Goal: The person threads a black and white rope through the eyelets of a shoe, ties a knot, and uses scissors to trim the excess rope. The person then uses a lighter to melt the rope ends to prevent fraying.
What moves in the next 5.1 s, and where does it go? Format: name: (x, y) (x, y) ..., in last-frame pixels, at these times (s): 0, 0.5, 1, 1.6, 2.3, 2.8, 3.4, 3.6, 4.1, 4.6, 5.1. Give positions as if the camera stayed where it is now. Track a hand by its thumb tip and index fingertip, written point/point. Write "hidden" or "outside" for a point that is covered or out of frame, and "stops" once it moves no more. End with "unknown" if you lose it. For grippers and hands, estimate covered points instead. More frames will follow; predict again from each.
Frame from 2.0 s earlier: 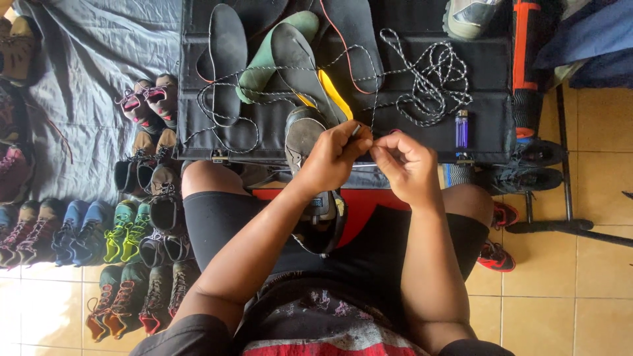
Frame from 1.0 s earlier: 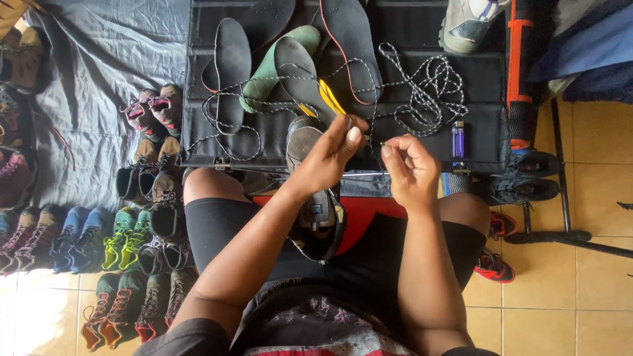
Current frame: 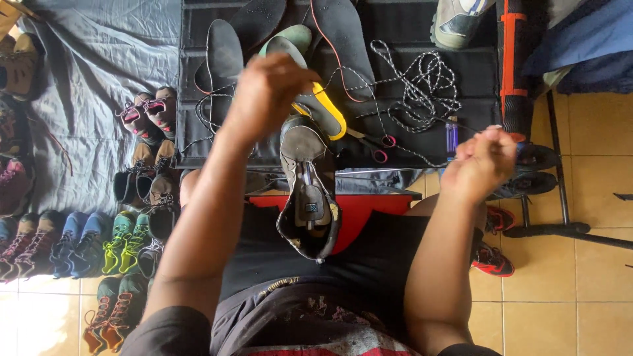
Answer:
black and white rope lace: (336, 71) (305, 89) (284, 89) (280, 85) stops
thin dark tubing: hidden (361, 115) (319, 126) (317, 119) (321, 123) (314, 130) (317, 138) stops
left hand: (306, 84)/(316, 81) (357, 157)/(358, 151) (333, 147)/(335, 144) (331, 149)/(338, 146) (339, 158)/(341, 152) (335, 152)/(337, 150) (340, 158)/(340, 154) (341, 158)/(341, 156) (336, 153)/(337, 153) (337, 154)/(338, 156) (337, 154)/(335, 161)
right hand: (483, 131)/(494, 134) (381, 134)/(382, 133) (348, 152)/(350, 148) (343, 162)/(344, 160) (342, 162)/(343, 162) (335, 162)/(340, 157) (341, 163)/(341, 166) (343, 162)/(342, 164) (339, 161)/(340, 158) stops

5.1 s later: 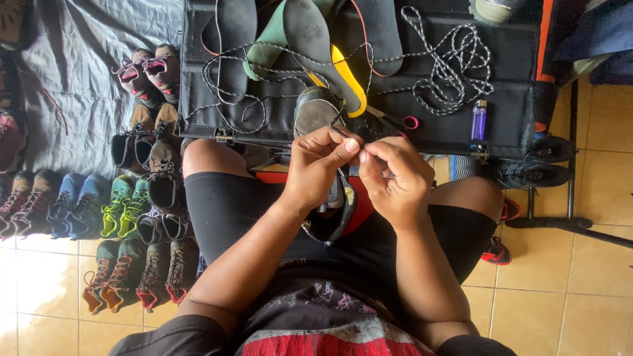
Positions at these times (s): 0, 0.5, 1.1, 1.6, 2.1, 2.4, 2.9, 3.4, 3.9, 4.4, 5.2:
black and white rope lace: (299, 56) (299, 58) (299, 57) (299, 59) (300, 58) (299, 58) (298, 62) (289, 58) (299, 56) (317, 72) (330, 28)
left hand: (359, 141)/(354, 148) (361, 145)/(358, 147) (359, 140)/(358, 138) (365, 145)/(365, 146) (358, 142)/(358, 147) (358, 149)/(357, 131) (358, 144)/(362, 142) (359, 146)/(361, 143) (361, 151)/(363, 152) (306, 90)/(307, 93) (210, 50)/(217, 56)
right hand: (362, 149)/(364, 147) (364, 152)/(365, 154) (367, 149)/(368, 146) (371, 152)/(367, 157) (365, 148)/(363, 143) (377, 147)/(374, 145) (375, 152)/(380, 148) (376, 149)/(377, 149) (372, 155)/(374, 155) (429, 125)/(427, 123) outside

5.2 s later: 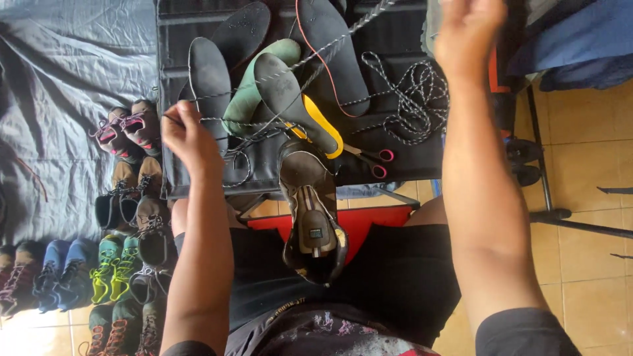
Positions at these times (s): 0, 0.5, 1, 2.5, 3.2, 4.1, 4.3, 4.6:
black and white rope lace: (297, 67) (321, 65) (343, 87) (343, 66) (361, 76) stops
black and white rope lace: (413, 102) (413, 102) (413, 102) (413, 102) (429, 80) (359, 89) (341, 85) (321, 66)
left hand: (185, 105)/(192, 109) (250, 106)/(255, 115) (297, 135)/(305, 127) (262, 131)/(270, 131) (203, 97)/(209, 87) (350, 105)/(354, 94) (289, 93)/(301, 89) (206, 85)/(213, 84)
right hand: outside (361, 133)/(362, 131) (362, 117)/(363, 104) outside (408, 103)/(404, 94) (360, 92)/(356, 85) (383, 87)/(377, 84) (444, 45)/(441, 39)

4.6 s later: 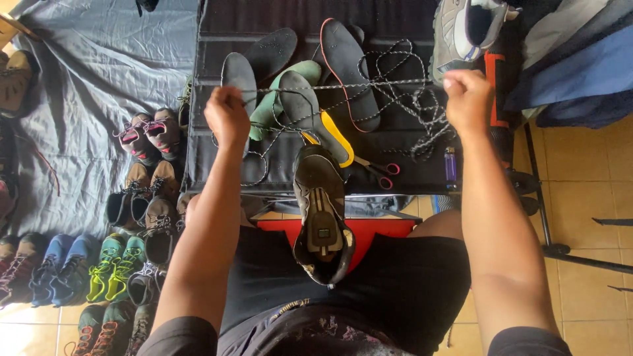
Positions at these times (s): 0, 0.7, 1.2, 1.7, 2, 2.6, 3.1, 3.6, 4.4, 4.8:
black and white rope lace: (341, 86) (346, 85) (365, 112) (339, 90) (378, 119) (360, 152) (303, 121) (305, 118) (298, 115) (298, 115)
pink-handled scissors: (374, 169) (374, 169) (374, 169) (374, 169) (374, 169) (374, 169) (374, 169) (374, 169) (402, 166) (387, 147)
left hand: (237, 95)/(243, 95) (266, 100)/(269, 79) (369, 118)/(365, 92) (219, 87)/(223, 90) (356, 114)/(343, 76) (331, 150)/(330, 140) (368, 169)/(368, 160) (369, 167)/(371, 165) (355, 151)/(354, 145) (359, 142)/(356, 136)
right hand: (444, 82)/(442, 77) (421, 93)/(417, 84) (377, 106)/(373, 103) (434, 97)/(433, 93) (388, 111)/(385, 108) (399, 143)/(390, 133) (379, 157)/(379, 152) (395, 154)/(396, 145) (418, 185)/(417, 160) (370, 184)/(378, 159)

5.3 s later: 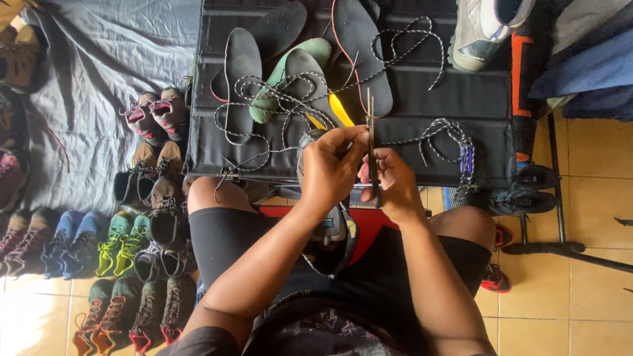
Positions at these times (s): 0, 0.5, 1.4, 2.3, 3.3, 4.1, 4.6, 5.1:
pink-handled scissors: (372, 146) (373, 147) (375, 150) (375, 151) (378, 152) (382, 152) stops
left hand: (366, 137)/(365, 131) (364, 146)/(370, 139) (370, 153)/(372, 139) (371, 163)/(373, 150) (374, 166)/(373, 157) (372, 172)/(377, 154) (370, 163)/(378, 140) (374, 163)/(382, 141)
right hand: (357, 202)/(364, 158) (357, 202)/(366, 165) (352, 198)/(368, 170) (347, 194)/(367, 177) (352, 191)/(368, 179) (354, 194)/(373, 176) (357, 193)/(377, 179) (359, 196)/(379, 172)

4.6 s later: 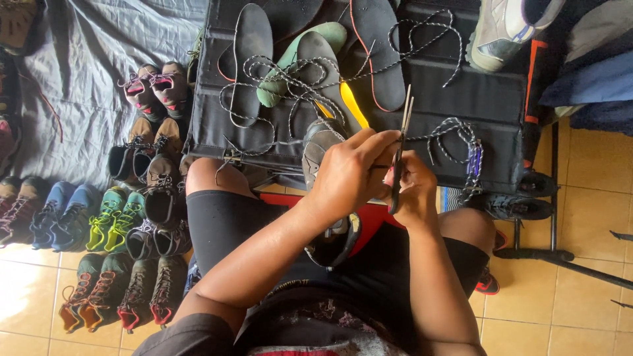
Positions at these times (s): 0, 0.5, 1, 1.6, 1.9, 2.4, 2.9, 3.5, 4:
pink-handled scissors: (401, 148) (403, 149) (405, 147) (414, 137) (409, 130) (402, 113) stops
left hand: (386, 159)/(397, 136) (390, 159)/(402, 137) (392, 166)/(404, 138) (376, 143)/(383, 129) (376, 146)/(379, 128) (387, 151)/(377, 130) (361, 147)/(375, 138) (367, 146)/(373, 144) (367, 145)/(375, 146)
right hand: (367, 189)/(387, 175) (369, 192)/(391, 168) (376, 181)/(393, 168) (402, 158)/(432, 146) (400, 165)/(413, 149) (397, 139)/(393, 133) (399, 129)/(388, 127) (396, 149)/(406, 133) (395, 149)/(407, 134)

